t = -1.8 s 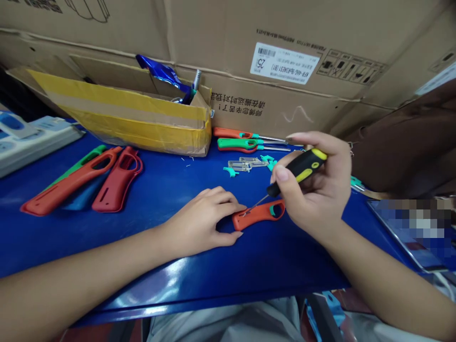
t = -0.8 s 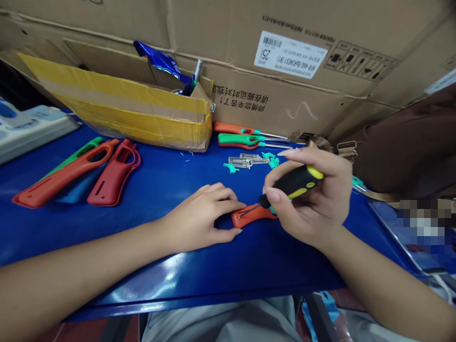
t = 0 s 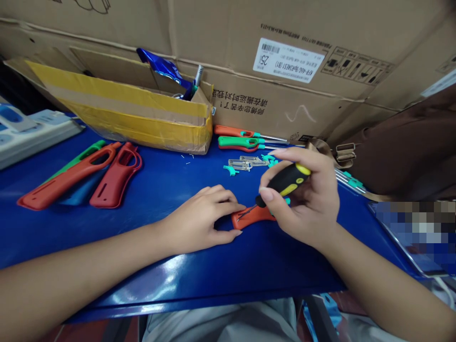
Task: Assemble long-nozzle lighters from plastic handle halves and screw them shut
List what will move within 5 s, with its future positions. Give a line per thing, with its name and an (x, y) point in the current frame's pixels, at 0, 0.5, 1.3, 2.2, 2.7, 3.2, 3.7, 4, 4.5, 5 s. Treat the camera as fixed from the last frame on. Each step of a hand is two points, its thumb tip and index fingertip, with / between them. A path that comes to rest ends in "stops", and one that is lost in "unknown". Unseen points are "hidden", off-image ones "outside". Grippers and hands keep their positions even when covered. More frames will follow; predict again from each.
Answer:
black and yellow screwdriver: (283, 183) (281, 184) (275, 186) (280, 198) (275, 192) (273, 193) (286, 197) (285, 193) (275, 184) (273, 193)
right hand: (259, 194)/(275, 158) (263, 199)/(274, 159) (256, 204)/(273, 150) (267, 205)/(267, 166) (279, 201)/(266, 172) (270, 205)/(264, 168) (272, 206)/(270, 172) (267, 202)/(267, 166) (280, 193)/(266, 150) (273, 205)/(259, 169)

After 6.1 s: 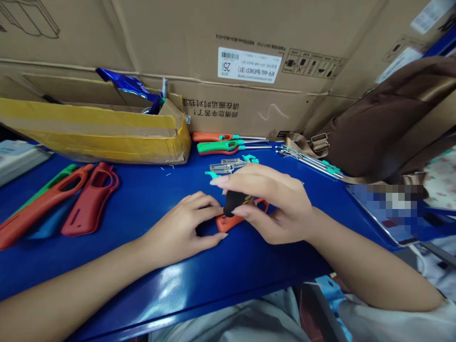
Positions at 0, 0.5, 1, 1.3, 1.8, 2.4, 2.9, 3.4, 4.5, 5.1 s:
black and yellow screwdriver: (234, 200) (245, 199) (245, 196) (248, 199) (239, 202) (241, 199) (231, 192) (231, 200) (230, 194) (232, 204)
right hand: (238, 209)/(220, 186) (233, 211)/(224, 185) (243, 206)/(224, 177) (235, 212)/(226, 184) (250, 212)/(218, 182) (237, 206)/(222, 177) (243, 202)/(214, 174) (232, 212)/(215, 187) (226, 208)/(214, 173) (226, 216)/(211, 194)

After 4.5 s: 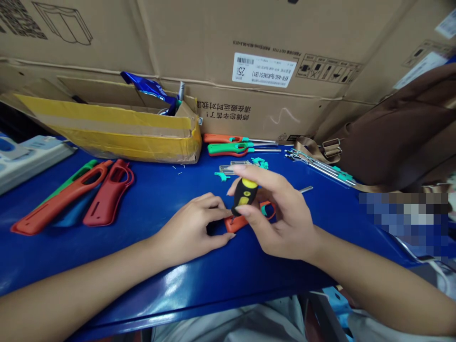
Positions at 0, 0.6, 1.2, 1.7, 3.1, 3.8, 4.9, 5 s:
black and yellow screwdriver: (244, 195) (247, 204) (244, 201) (248, 200) (334, 135) (312, 172) hidden hidden
orange long-nozzle lighter: (241, 221) (235, 224) (243, 221) (237, 224) (250, 209) (247, 206) (238, 137) (238, 137)
left hand: (232, 230)/(236, 223) (233, 231)/(238, 222) (234, 232)/(238, 221) (233, 232)/(238, 222) (227, 224)/(237, 210) (226, 222)/(236, 208) (236, 138)/(243, 132) (238, 144)/(241, 135)
right hand: (239, 208)/(231, 173) (240, 216)/(228, 193) (247, 211)/(228, 180) (243, 214)/(230, 185) (322, 130)/(331, 130) (318, 182)/(321, 178) (327, 133)/(322, 138) (325, 134)/(321, 139)

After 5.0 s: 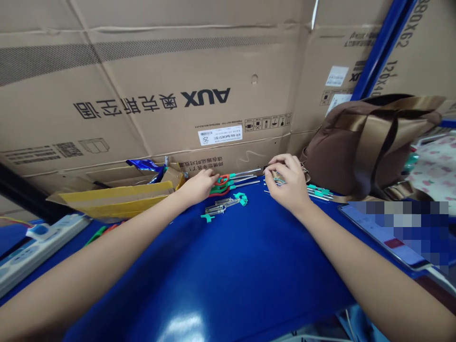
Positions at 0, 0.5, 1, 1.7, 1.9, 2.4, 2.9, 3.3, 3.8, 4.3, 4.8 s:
red handle half, outer cover: (110, 257) (110, 257) (110, 257) (110, 257) (110, 257) (110, 257) (110, 257) (105, 247) (142, 251) (184, 255) (197, 258)
blue handle shell: (83, 278) (83, 278) (83, 278) (83, 278) (83, 278) (83, 278) (83, 278) (83, 278) (102, 267) (115, 262) (115, 262)
left hand: (217, 187)/(219, 179) (214, 190)/(214, 183) (218, 192)/(215, 181) (222, 192)/(222, 179) (221, 193)/(224, 179) (221, 209)/(221, 190) (200, 242)/(194, 216) (169, 225)/(155, 225) (183, 240)/(167, 259) (220, 289)/(226, 291) (188, 265)/(198, 248)
right hand: (268, 171)/(267, 175) (264, 174)/(263, 179) (261, 177)/(260, 182) (259, 179)/(258, 183) (259, 179)/(258, 184) (253, 187)/(254, 191) (245, 223)/(260, 224) (244, 223)/(258, 225) (245, 224)/(258, 225) (243, 223)/(253, 226) (225, 274)/(226, 256)

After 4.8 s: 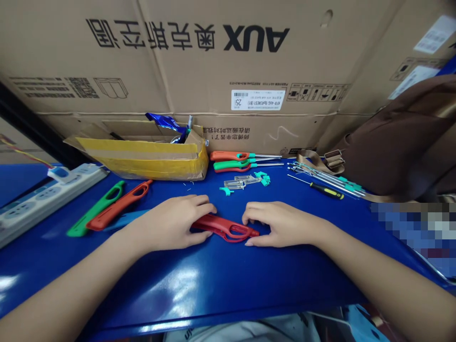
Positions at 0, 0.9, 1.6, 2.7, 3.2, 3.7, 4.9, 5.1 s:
red handle half, outer cover: (224, 228) (244, 228) (245, 219) (245, 204) stops
red handle half, inner base: (227, 222) (249, 214) (264, 184) (245, 228) (247, 228) stops
metal nozzle tube with wires: hidden hidden hidden hidden hidden (308, 169) (311, 167) (299, 164)
left hand: (208, 231)/(217, 218) (235, 235)/(235, 203) (229, 227)/(233, 205) (226, 228)/(242, 223) (232, 239)/(243, 225) (232, 242)/(246, 224) (231, 237)/(246, 224) (231, 233)/(243, 222)
right hand: (248, 247)/(247, 230) (265, 210)/(274, 217) (282, 183)/(282, 185) (259, 219)/(259, 217) (313, 174)/(310, 171) (314, 180)/(316, 177) (315, 176)/(313, 173) (300, 169)/(300, 168)

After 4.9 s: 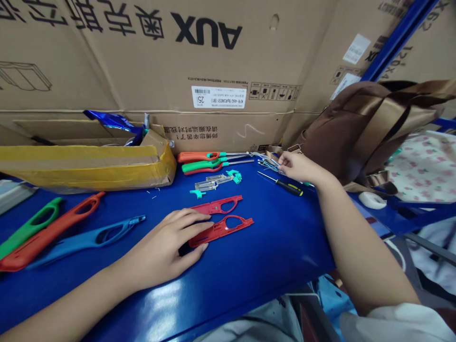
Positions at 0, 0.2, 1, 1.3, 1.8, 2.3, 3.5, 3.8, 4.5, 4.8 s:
red handle half, inner base: (220, 229) (219, 227) (202, 221) (201, 221) (201, 221) (201, 221) (205, 227) (204, 226) (200, 225) (198, 227)
metal nozzle tube with wires: (276, 162) (265, 160) (229, 198) (225, 195) (226, 196) (227, 205) (236, 223) (235, 222) (234, 219) (229, 221)
left hand: (203, 243)/(218, 227) (202, 239)/(215, 225) (194, 222)/(199, 217) (187, 207)/(185, 206) (197, 212)/(197, 208) (199, 215)/(199, 210) (198, 224)/(205, 222) (198, 222)/(204, 221) (203, 230)/(202, 221) (202, 232)/(204, 222)
right hand: (280, 170)/(278, 168) (266, 165)/(267, 164) (229, 204)/(232, 201) (228, 199)/(231, 197) (229, 199)/(232, 197) (231, 205)/(233, 205) (243, 225)/(244, 224) (243, 223)/(242, 225) (238, 220)/(236, 217) (225, 223)/(230, 223)

